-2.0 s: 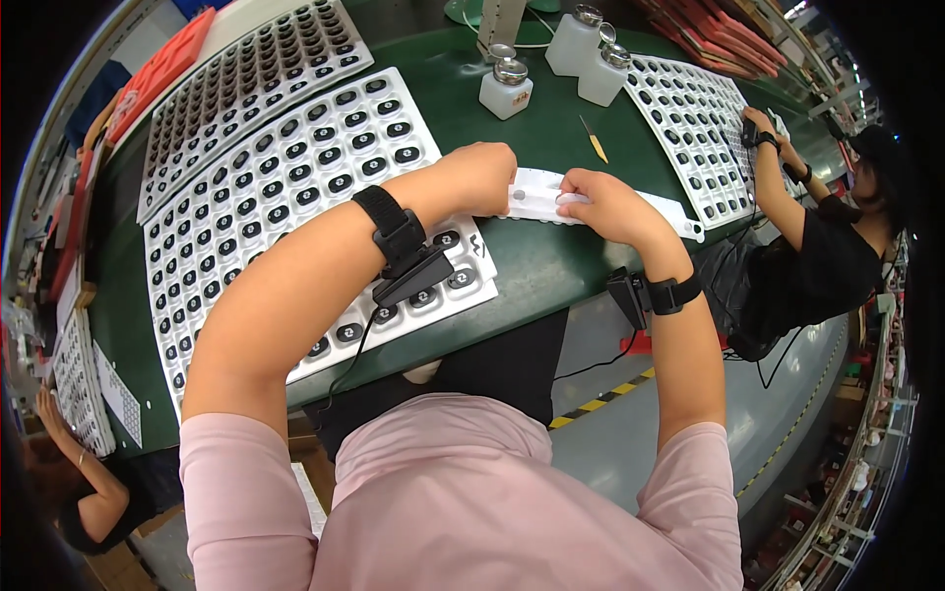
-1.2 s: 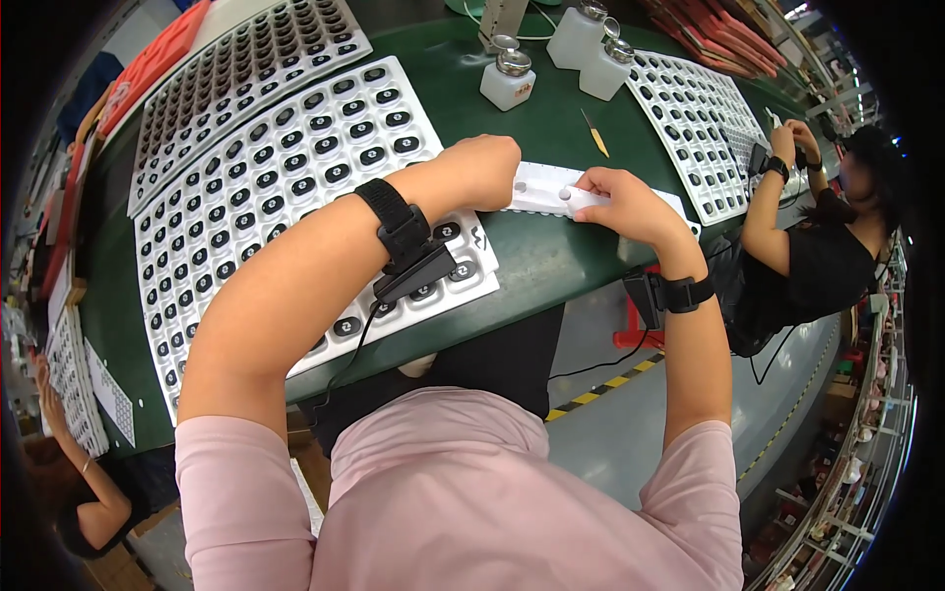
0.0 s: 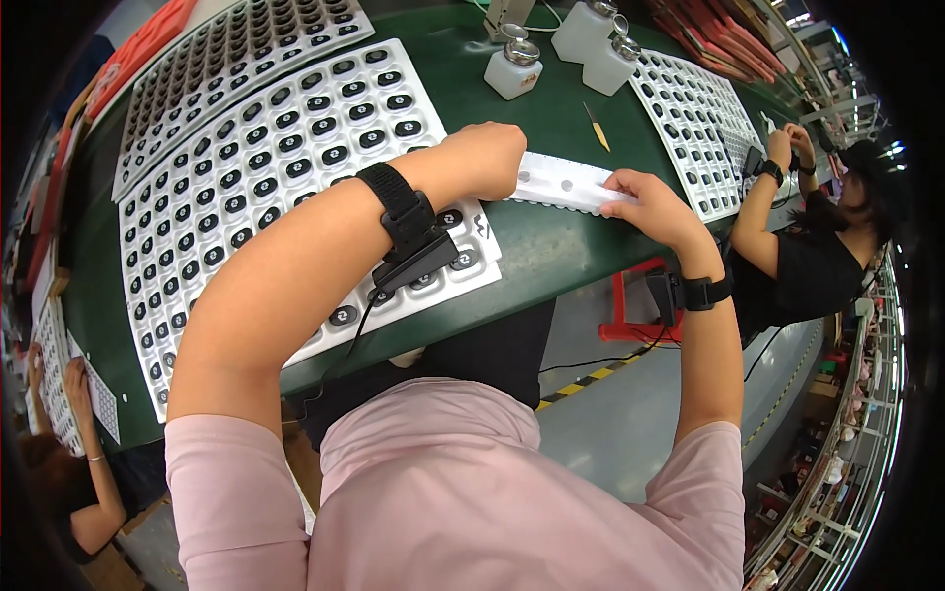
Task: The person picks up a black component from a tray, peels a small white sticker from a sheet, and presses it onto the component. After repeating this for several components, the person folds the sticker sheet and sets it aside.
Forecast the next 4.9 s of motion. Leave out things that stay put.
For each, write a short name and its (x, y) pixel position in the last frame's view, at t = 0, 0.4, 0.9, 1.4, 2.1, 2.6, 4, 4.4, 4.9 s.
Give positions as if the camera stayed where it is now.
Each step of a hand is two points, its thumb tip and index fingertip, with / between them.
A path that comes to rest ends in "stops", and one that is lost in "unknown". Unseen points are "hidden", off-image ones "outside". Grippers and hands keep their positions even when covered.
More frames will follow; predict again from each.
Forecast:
sticker sheet: (579, 186) (577, 185) (577, 185) (576, 180) (571, 153) (562, 200) (526, 191) (514, 201) (456, 207)
right hand: (605, 204)/(611, 197) (616, 209)/(622, 205) (617, 204)/(621, 200) (620, 197)/(623, 186) (555, 175)/(563, 145) (541, 189)/(551, 174) (558, 182)/(572, 172) (554, 194)/(566, 179) (500, 198)/(503, 171)

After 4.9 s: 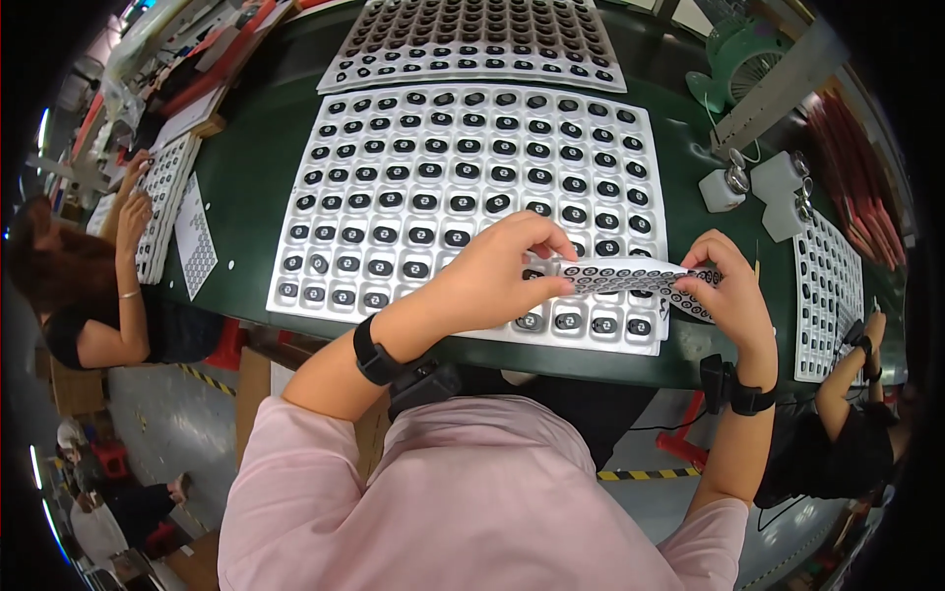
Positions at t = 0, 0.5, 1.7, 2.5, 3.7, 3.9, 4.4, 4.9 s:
black oval component: (443, 99) (443, 99) (443, 99) (441, 101) (507, 334) stops
left hand: (571, 286)/(566, 262) (560, 276)/(563, 259) (535, 253)/(549, 238) (442, 101)/(433, 95) (498, 352)/(500, 315) stops
right hand: (682, 291)/(695, 271) (628, 283)/(641, 263) (593, 286)/(603, 277) (631, 333)/(645, 332) (528, 331)/(530, 336) stops

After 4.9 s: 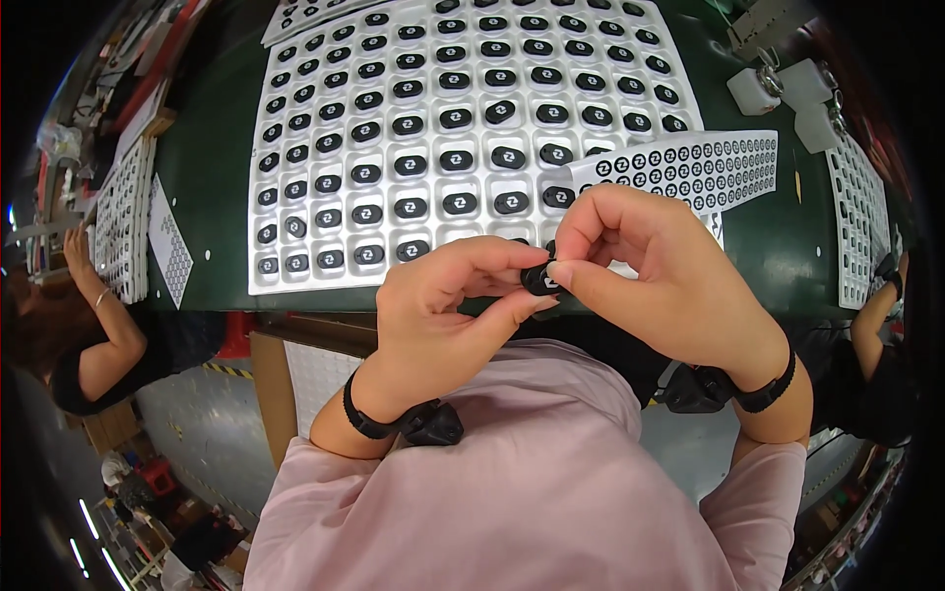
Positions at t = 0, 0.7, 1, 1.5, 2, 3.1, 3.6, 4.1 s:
black oval component: (542, 279) (543, 275) (548, 271) (552, 223) (407, 10) (417, 5) stops
black oval component: (446, 6) (446, 6) (446, 6) (446, 6) (446, 6) (531, 26) (576, 162) (590, 163)
small round logo sticker: (549, 279) (550, 275) (551, 255) (552, 223) (407, 11) hidden (418, 3) (418, 3)
left hand: (534, 299)/(534, 252) (532, 296)/(531, 249) (537, 290)/(535, 246) (534, 234)/(530, 194) (410, 22)/(393, 13) (507, 49)/(495, 34) (569, 189)/(564, 166) (580, 184)/(573, 163)
right hand: (566, 278)/(575, 271) (562, 264)/(572, 252) (556, 261)/(554, 254) (593, 239)/(585, 216) (685, 318)/(686, 286) (647, 191)/(653, 173) (609, 179)/(617, 162) (617, 176)/(625, 160)

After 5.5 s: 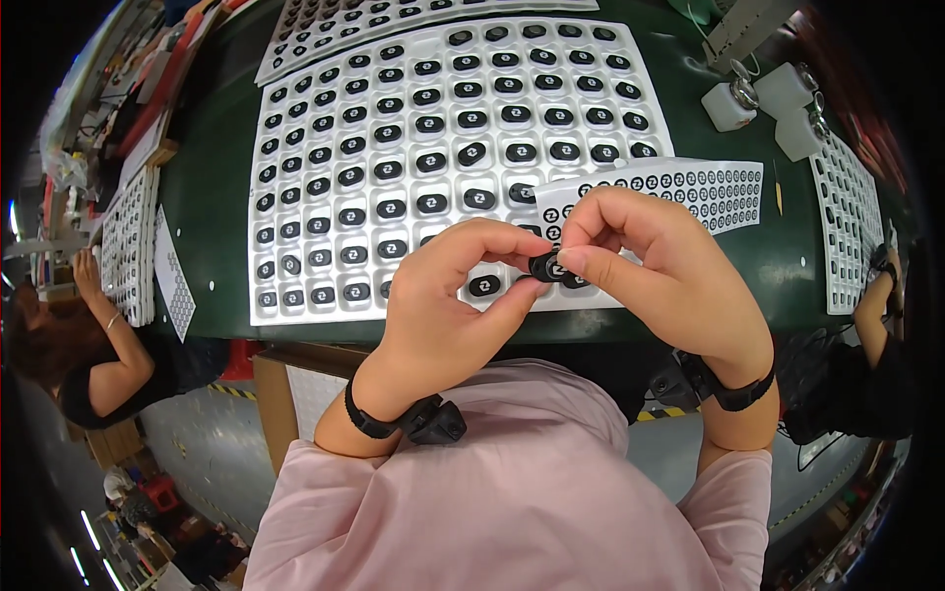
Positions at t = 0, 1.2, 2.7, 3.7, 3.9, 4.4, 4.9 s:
black oval component: (551, 266) (550, 267) (419, 45) (426, 43) stops
black oval component: (459, 37) (459, 37) (459, 37) (474, 23) (522, 95) (562, 222) (557, 237)
small round logo sticker: (557, 267) hidden hidden hidden (428, 43) stops
small round logo sticker: (587, 196) (587, 196) (587, 196) (587, 196) (587, 196) (598, 210) (611, 225)
left hand: (524, 291)/(529, 242) (520, 290)/(528, 244) (418, 54)/(402, 45) (474, 37)/(459, 26) (506, 117)/(493, 89) (556, 243)/(554, 210) (544, 262)/(540, 220)

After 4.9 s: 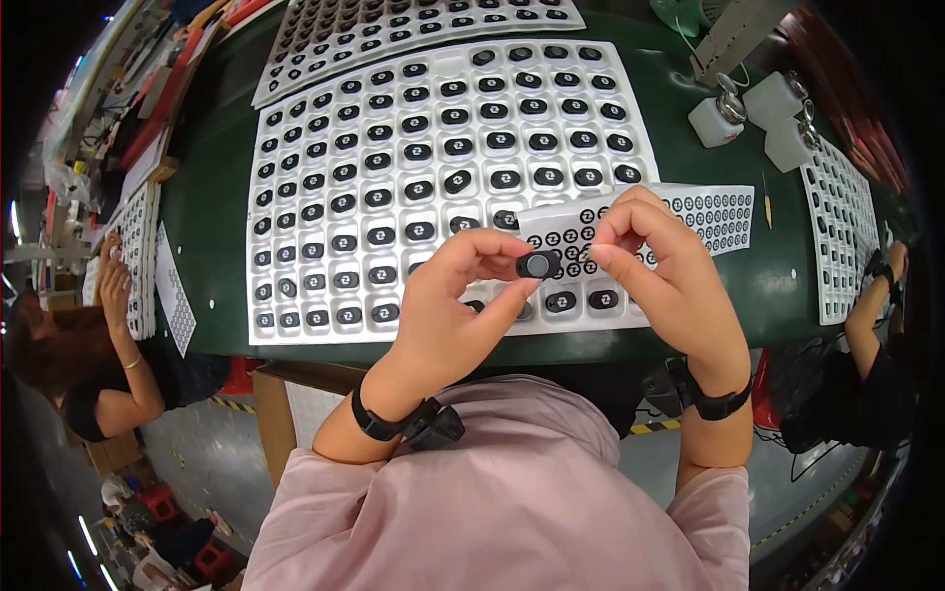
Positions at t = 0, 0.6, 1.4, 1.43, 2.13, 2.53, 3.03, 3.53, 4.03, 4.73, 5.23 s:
black oval component: (537, 264) (537, 301) (538, 303) (538, 302) (534, 300) (547, 287) (456, 83) (453, 60) stops
black oval component: (483, 58) (483, 58) (483, 58) (483, 58) (483, 58) (483, 58) (483, 58) (483, 58) (484, 56) (559, 257) (561, 287)
small round logo sticker: (589, 251) (543, 300) (546, 302) (546, 302) (548, 291) (549, 286) (456, 84) (453, 60) stops
left hand: (526, 288)/(522, 247) (527, 313)/(527, 278) (526, 315)/(526, 285) (526, 316)/(526, 286) unknown
right hand: (601, 258)/(605, 251) (565, 296)/(577, 290) (566, 299)/(578, 289) (566, 299)/(578, 289) (552, 294)/(555, 283) (563, 277)/(560, 271) (628, 274)/(629, 269) (640, 306)/(651, 303) (655, 288)/(663, 286) (598, 251)/(601, 267) (554, 257)/(573, 281)

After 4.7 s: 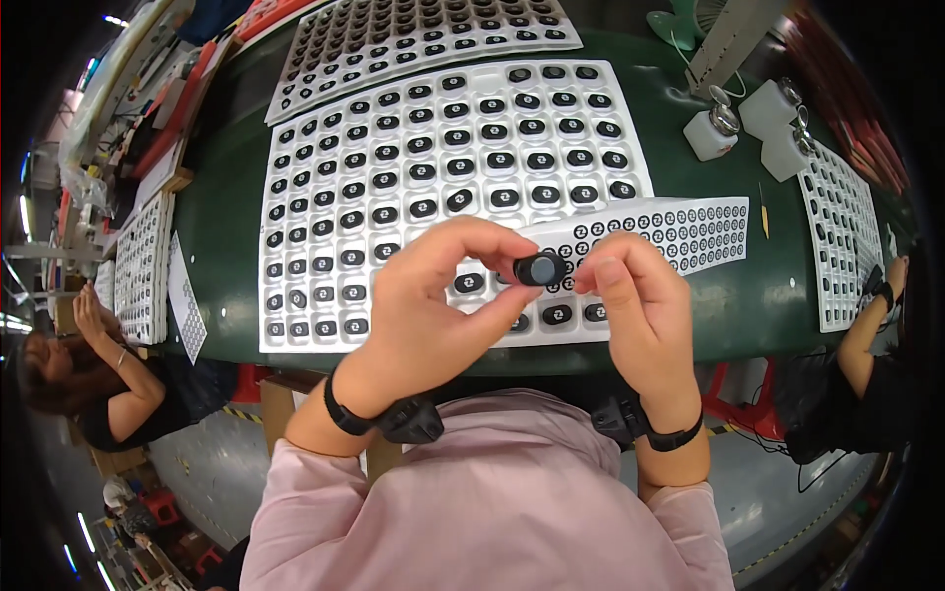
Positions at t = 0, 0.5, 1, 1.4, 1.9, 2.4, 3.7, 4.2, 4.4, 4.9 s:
black oval component: (540, 269) (545, 297) (552, 268) (560, 266) (559, 265) (560, 287) (559, 292) (560, 282) (566, 256) (489, 74)
small round logo sticker: (580, 232) (580, 232) (580, 232) (578, 233) (594, 231) (566, 288) (564, 292) (565, 279) (568, 254) (483, 75)
left hand: (525, 289)/(523, 247) (535, 306)/(530, 278) (545, 289)/(540, 253) (553, 283)/(548, 251) (553, 285)/(548, 249) (549, 305)/(548, 270) (545, 306)/(548, 273) (548, 298)/(547, 261) (549, 264)/(550, 230) (479, 84)/(465, 72)
right hand: (585, 264)/(590, 279) (543, 270)/(564, 293) (615, 234)/(621, 230) (593, 234)/(601, 226) (604, 243)/(611, 237) (586, 286)/(590, 276) (577, 287)/(586, 279) (573, 268)/(575, 270) (591, 264)/(595, 242) (626, 295)/(632, 261)

